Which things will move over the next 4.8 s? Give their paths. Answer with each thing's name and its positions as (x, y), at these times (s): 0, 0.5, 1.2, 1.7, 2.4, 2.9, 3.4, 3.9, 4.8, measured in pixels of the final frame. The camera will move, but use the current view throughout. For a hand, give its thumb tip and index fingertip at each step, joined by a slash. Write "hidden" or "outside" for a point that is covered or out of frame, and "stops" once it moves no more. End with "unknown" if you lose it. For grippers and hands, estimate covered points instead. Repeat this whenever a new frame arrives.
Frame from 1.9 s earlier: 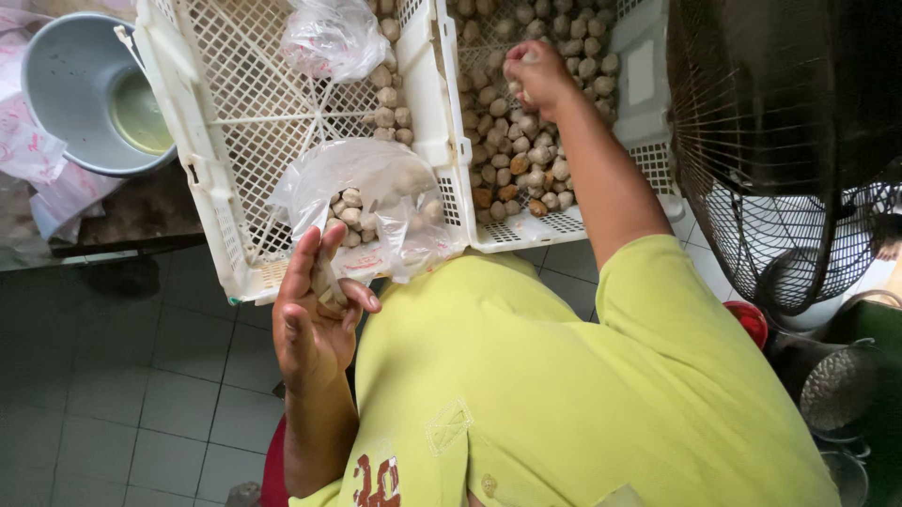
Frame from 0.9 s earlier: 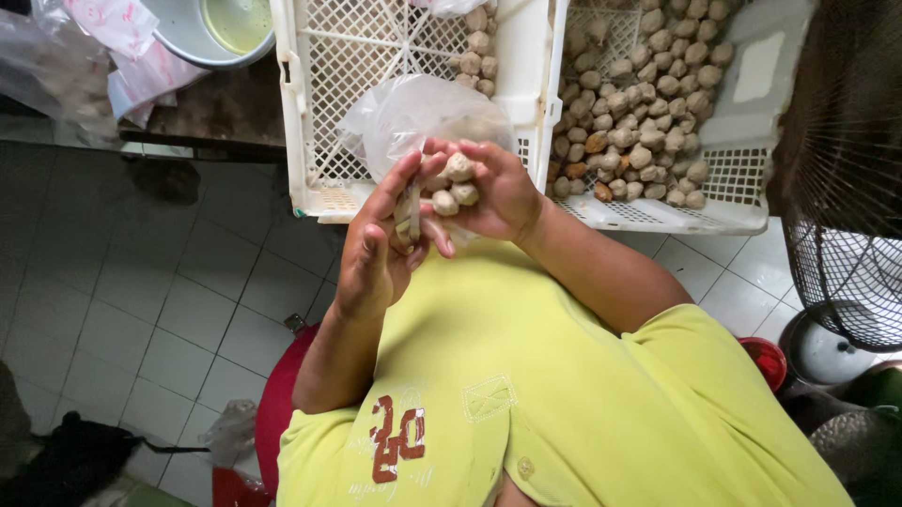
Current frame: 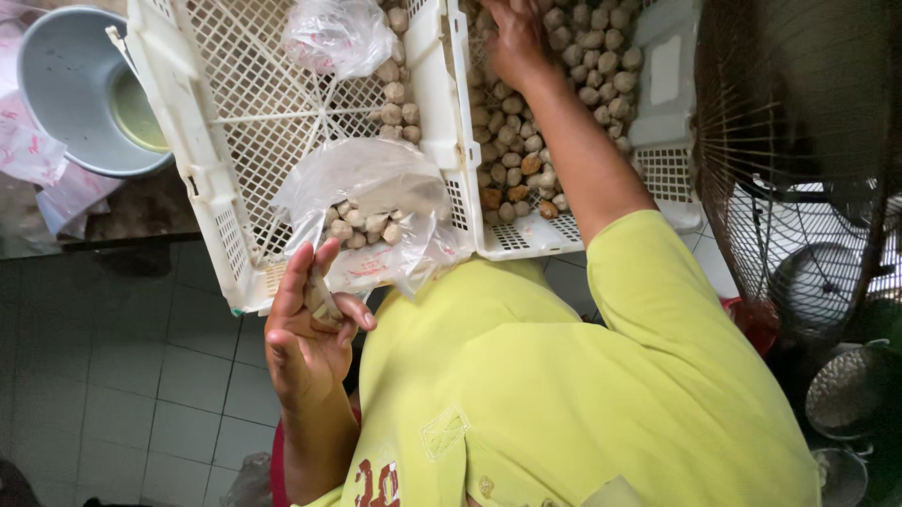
clear plastic bag of meatballs: (366, 208) (365, 210) (363, 218) (371, 216) (328, 231) (361, 223) (366, 217) stops
handful of meatballs: hidden hidden (558, 69) (539, 155) (396, 221) hidden hidden hidden hidden
left hand: (263, 343)/(305, 249) (265, 351)/(301, 256) (280, 331)/(317, 240) (296, 311)/(338, 225) (274, 350)/(331, 241) (269, 343)/(322, 245) (281, 346)/(312, 252) (297, 339)/(321, 247) (305, 332)/(330, 245)

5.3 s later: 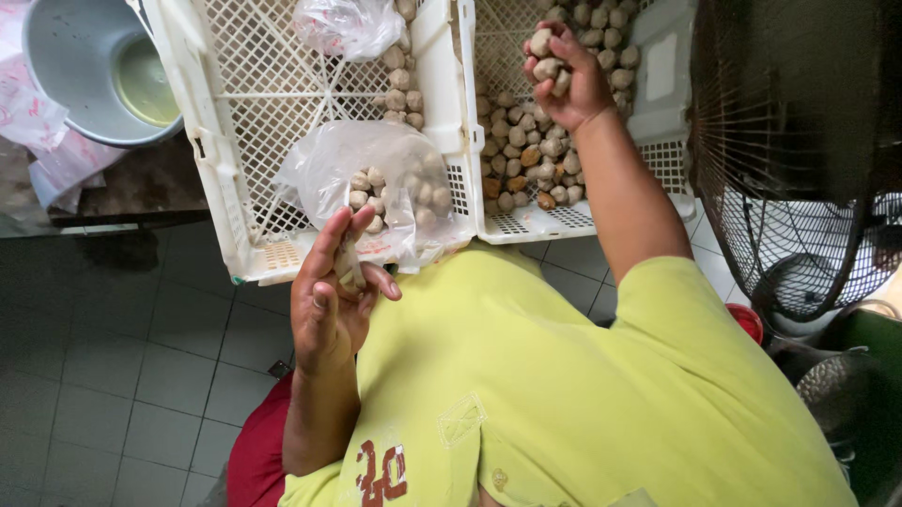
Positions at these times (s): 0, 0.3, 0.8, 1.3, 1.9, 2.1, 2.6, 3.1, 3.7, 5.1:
clear plastic bag of meatballs: (366, 189) (362, 196) (339, 201) (375, 193) (376, 189) (375, 192) (376, 190) (347, 202) (351, 201) (380, 190)
handful of meatballs: (550, 61) (515, 168) (399, 212) hidden hidden hidden hidden hidden hidden hidden
handful of meatballs: hidden hidden hidden hidden hidden hidden (554, 99) (453, 233) (380, 223) hidden
left hand: (317, 290)/(341, 212) (327, 277)/(357, 198) (287, 305)/(340, 209) (268, 313)/(317, 223) (281, 322)/(318, 232) (291, 325)/(323, 233) (305, 291)/(340, 208) (293, 294)/(344, 204) (264, 316)/(321, 225) (281, 313)/(326, 223)
right hand: (550, 34)/(544, 21) (559, 130)/(518, 128) (403, 173)/(383, 183) (528, 113)/(531, 80) (488, 104)/(462, 79) (493, 85)/(480, 55) (559, 84)/(562, 58) (493, 176)/(431, 192) (440, 189)/(418, 185) (569, 77)/(558, 42)

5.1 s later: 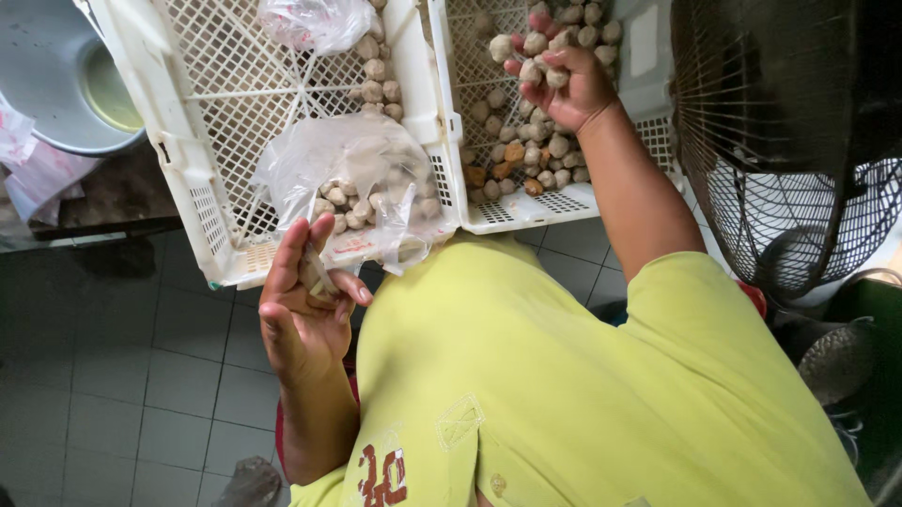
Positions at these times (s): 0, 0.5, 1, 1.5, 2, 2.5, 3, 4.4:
clear plastic bag of meatballs: (352, 186) (338, 196) (307, 206) (338, 190) (354, 179) (351, 181) (349, 189) (298, 203)
handful of meatballs: (536, 56) (481, 158) (376, 207) hidden hidden hidden hidden hidden
left hand: (256, 317)/(301, 223) (274, 295)/(313, 206) (256, 326)/(305, 222) (232, 320)/(290, 226) (238, 319)/(288, 227) (246, 326)/(291, 233) (248, 321)/(295, 229) (257, 316)/(318, 212)
right hand: (548, 57)/(535, 22) (509, 116)/(469, 114) (384, 163)/(355, 183) (480, 117)/(468, 120) (469, 63)/(466, 18) (472, 76)/(472, 49) (469, 120)/(461, 101) (416, 190)/(352, 219)

